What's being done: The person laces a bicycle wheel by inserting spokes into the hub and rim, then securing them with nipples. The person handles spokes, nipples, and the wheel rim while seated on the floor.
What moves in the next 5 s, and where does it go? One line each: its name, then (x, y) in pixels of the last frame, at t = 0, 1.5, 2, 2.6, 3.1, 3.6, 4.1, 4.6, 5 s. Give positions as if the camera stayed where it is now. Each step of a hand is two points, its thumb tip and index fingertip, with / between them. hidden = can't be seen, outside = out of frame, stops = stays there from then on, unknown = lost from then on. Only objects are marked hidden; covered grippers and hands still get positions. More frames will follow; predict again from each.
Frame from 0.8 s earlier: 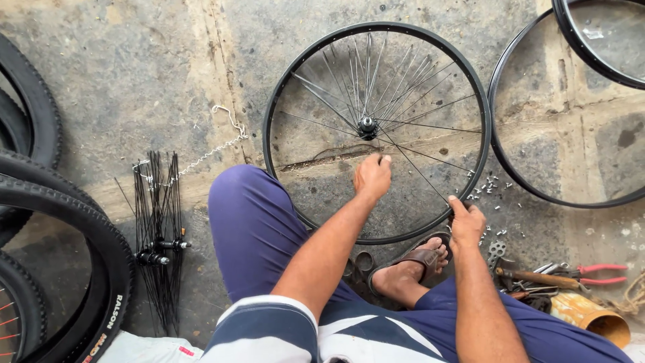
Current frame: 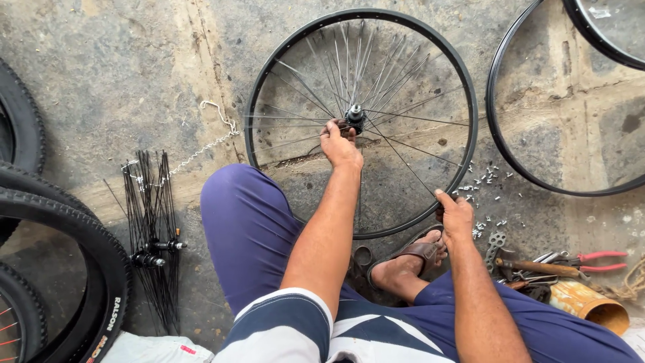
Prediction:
left hand: (325, 119)/(333, 118) (369, 149)/(348, 100) (366, 140)/(363, 96) (373, 137)/(369, 102) (368, 129)/(361, 114) (361, 119)/(360, 118) (361, 140)/(363, 136) (373, 185)/(357, 161) (397, 199)/(395, 203)
right hand: (438, 185)/(438, 192) (429, 187)/(436, 190) (425, 191)/(432, 193) (421, 192)/(428, 194) (417, 195)/(426, 196) (419, 192)/(428, 193) (430, 184)/(433, 188) (440, 177)/(439, 187) (453, 186)/(449, 190)

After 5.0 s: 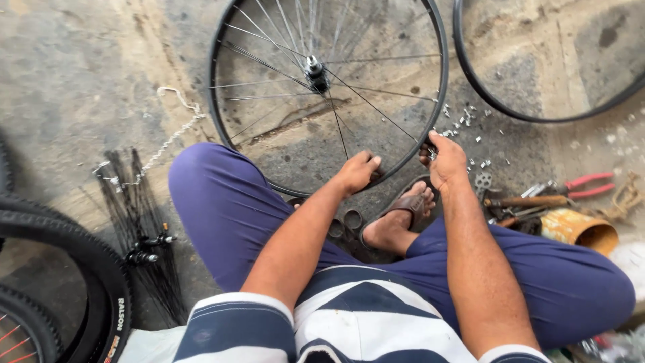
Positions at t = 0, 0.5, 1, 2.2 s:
black bicycle wheel with hub and spokes: (326, 81) (338, 79) stops
small silver spoke nipples: (432, 154) (467, 178) (465, 170) hidden
left hand: (378, 156)/(378, 160) (424, 147)/(425, 152) (434, 149)/(432, 154) (430, 147)/(427, 152)
right hand: (431, 132)/(427, 137) (465, 155)/(462, 153) (472, 158)/(466, 157) (441, 163)/(444, 155)

